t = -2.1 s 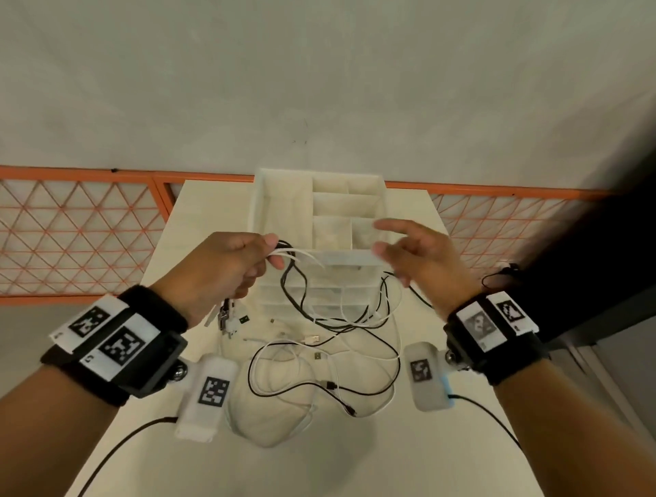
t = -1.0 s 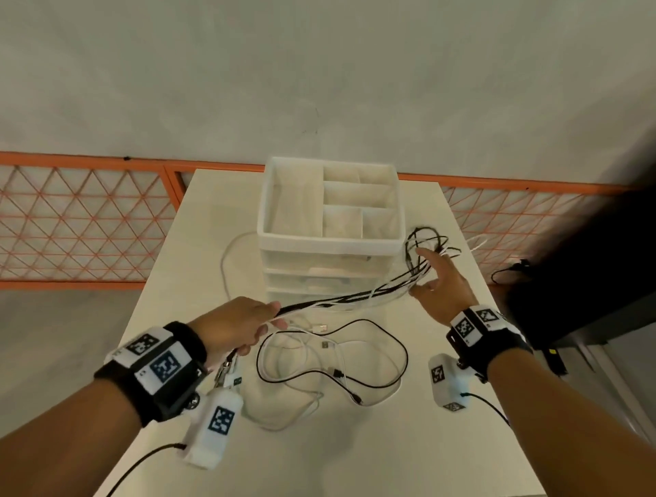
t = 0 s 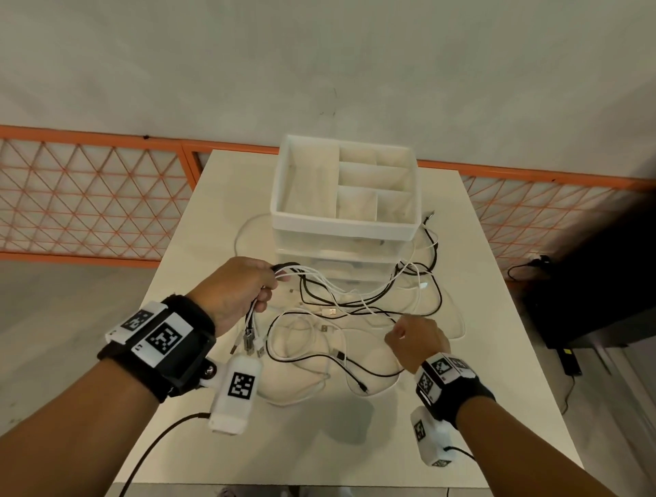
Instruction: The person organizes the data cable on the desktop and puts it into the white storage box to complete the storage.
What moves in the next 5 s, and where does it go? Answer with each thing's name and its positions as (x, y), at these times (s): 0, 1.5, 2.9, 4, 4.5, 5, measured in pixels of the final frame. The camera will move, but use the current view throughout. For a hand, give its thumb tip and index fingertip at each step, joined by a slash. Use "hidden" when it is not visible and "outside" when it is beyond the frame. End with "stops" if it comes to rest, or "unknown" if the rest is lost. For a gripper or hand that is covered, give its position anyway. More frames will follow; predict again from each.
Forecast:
bundle of black and white cables: (343, 295) (297, 239) (316, 271) (369, 297) (349, 291) (311, 243)
black data cable: (328, 348) (328, 348) (328, 348) (328, 348) (328, 334) (294, 297)
left hand: (276, 285)/(287, 285) (277, 206)/(274, 224) (277, 220)/(275, 237) (275, 302)/(285, 312) (281, 296)/(284, 308) (305, 254)/(312, 262)
right hand: (392, 334)/(395, 336) (307, 224)/(304, 227) (392, 283)/(399, 237) (362, 377)/(364, 366) (350, 356)/(349, 354) (315, 249)/(318, 257)

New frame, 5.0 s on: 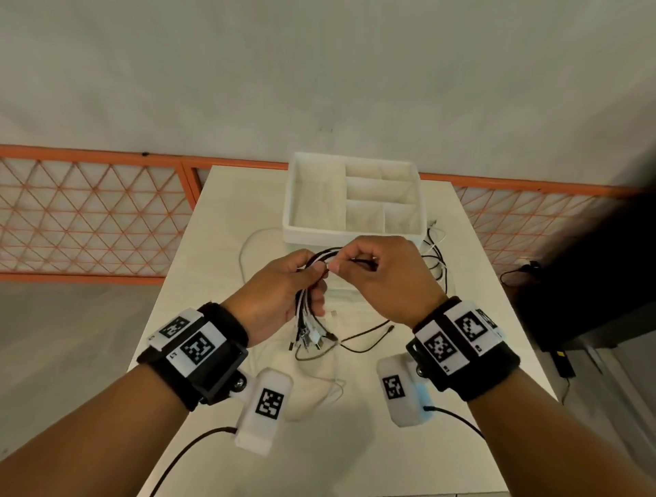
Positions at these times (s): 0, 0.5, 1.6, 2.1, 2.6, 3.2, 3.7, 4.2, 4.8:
bundle of black and white cables: (328, 256) (333, 273) (344, 294) (349, 312) (342, 305) (313, 260) (348, 284) (349, 262) (358, 306)
black data cable: (359, 307) (368, 243) hidden hidden hidden hidden hidden hidden hidden
thin white data cable: (316, 362) (316, 362) (316, 362) (316, 362) (316, 362) (342, 346) (343, 232) (406, 253) (440, 233)
left hand: (323, 267)/(329, 275) (287, 245)/(276, 260) (318, 271)/(309, 287) (297, 338)/(289, 355) (275, 307)/(282, 318) (303, 267)/(309, 275) (305, 266)/(308, 276) (297, 247)/(302, 252) (304, 261)/(293, 288)
right hand: (333, 262)/(336, 269) (419, 259)/(425, 291) (376, 294)/(380, 255) (394, 296)/(397, 298) (343, 348)/(355, 342) (343, 258)/(330, 258) (384, 213)/(371, 208) (407, 255)/(411, 259) (469, 212)/(464, 211)

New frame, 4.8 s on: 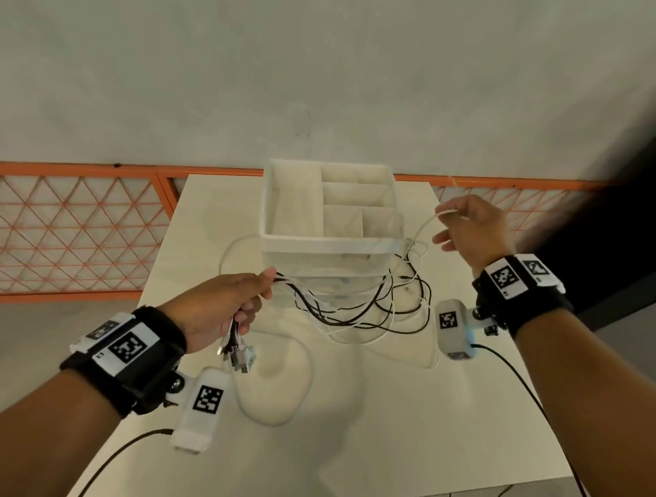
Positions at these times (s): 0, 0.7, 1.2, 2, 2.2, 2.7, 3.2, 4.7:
bundle of black and white cables: (338, 313) (329, 295) (324, 317) (290, 280) (318, 281) (333, 314) (326, 279) (328, 297)
long white data cable: (275, 400) (275, 400) (275, 400) (273, 369) (302, 274) hidden hidden hidden
left hand: (280, 270)/(271, 298) (297, 296)/(286, 327) (246, 316)/(259, 326) (266, 283)/(269, 292) (303, 278)/(302, 289) (273, 300)/(260, 313) (302, 278)/(293, 293) (273, 271)/(270, 284)
right hand: (444, 213)/(439, 212) (348, 303)/(354, 310) (324, 357)/(329, 357) (316, 312)/(313, 297) (338, 251)/(340, 230) (429, 246)/(435, 226) (341, 264)/(346, 267) (415, 306)/(399, 292)

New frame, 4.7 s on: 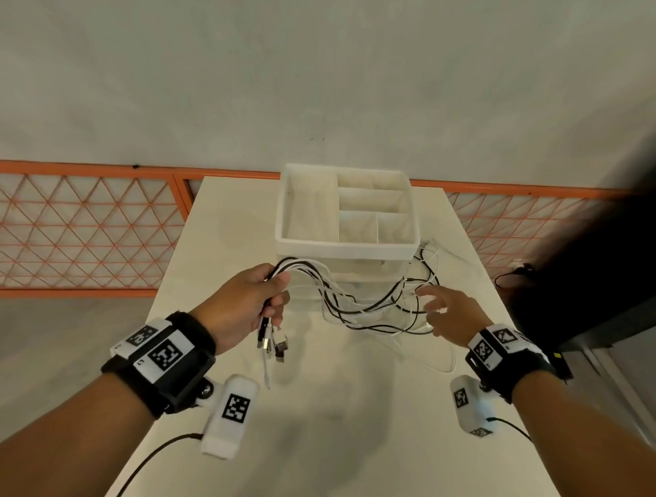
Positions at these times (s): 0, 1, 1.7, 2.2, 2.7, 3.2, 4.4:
bundle of black and white cables: (343, 302) (335, 295) (330, 285) (340, 284) (333, 285) (325, 288) (329, 282)
left hand: (289, 275)/(285, 288) (310, 282)/(306, 295) (312, 298)/(306, 311) (297, 241)/(332, 275) (312, 258)/(326, 274) (319, 257)/(323, 279) (328, 262)/(320, 273)
right hand: (429, 314)/(412, 299) (377, 304)/(382, 321) (333, 291)/(328, 276) (346, 280)/(333, 263) (325, 288)/(312, 259) (303, 297)/(311, 269) (305, 290)/(302, 269)

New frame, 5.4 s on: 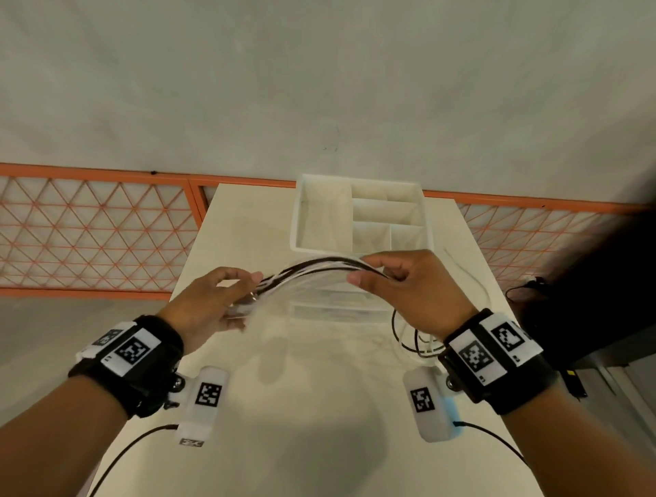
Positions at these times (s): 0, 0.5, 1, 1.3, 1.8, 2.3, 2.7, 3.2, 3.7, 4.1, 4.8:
bundle of black and white cables: (323, 264) (346, 250) (334, 258) (323, 248) (316, 270) (324, 254) (309, 248) (328, 259) (312, 265) (320, 277) (306, 284)
left hand: (265, 273)/(256, 283) (357, 210)/(340, 271) (289, 200)/(268, 241) (253, 161)/(234, 211) (260, 184)/(231, 228) (325, 225)/(305, 257) (310, 202)/(305, 218) (342, 226)/(338, 238) (308, 224)/(282, 264) (276, 241)/(263, 259) (278, 243)/(256, 263)
right hand: (353, 272)/(351, 269) (348, 252)/(359, 248) (392, 281)/(398, 297) (400, 305)/(405, 309) (394, 361)/(408, 328) (319, 263)/(328, 238) (321, 288)/(342, 325) (298, 281)/(308, 276) (319, 264)/(309, 298) (371, 271)/(379, 311) (323, 301)/(317, 292)

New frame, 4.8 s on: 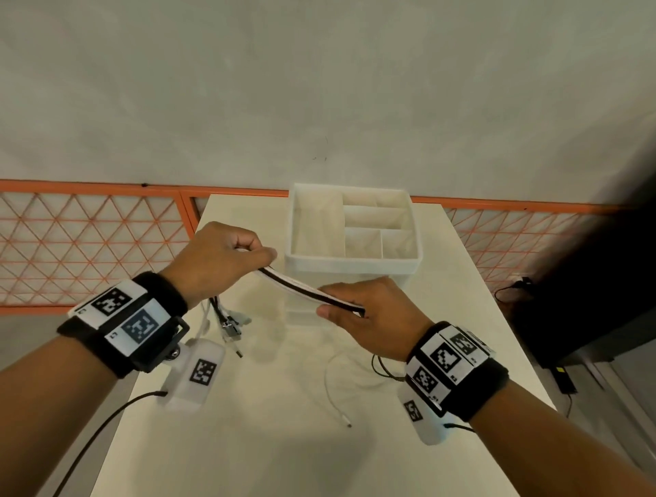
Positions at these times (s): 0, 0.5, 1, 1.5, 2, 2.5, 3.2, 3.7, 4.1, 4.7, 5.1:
bundle of black and white cables: (302, 289) (315, 281) (343, 236) (332, 225) (298, 226) (284, 218) (304, 232) (309, 234) (295, 231) (304, 236) (319, 230)
left hand: (274, 250)/(253, 270) (238, 268)/(222, 296) (344, 201)/(320, 246) (330, 185)/(298, 228) (280, 168)/(262, 212) (270, 165)/(252, 207) (299, 192)/(283, 228) (293, 205)/(286, 223) (272, 188)/(271, 203) (299, 193)/(295, 217) (303, 175)/(289, 226)
right hand: (319, 304)/(313, 296) (385, 285)/(397, 292) (351, 255)/(372, 248) (353, 262)/(355, 256) (364, 297)/(381, 323) (394, 340)/(383, 308) (311, 249)/(317, 240) (350, 266)/(379, 288) (363, 304)/(372, 330) (366, 291)/(372, 247) (353, 293)/(375, 313)

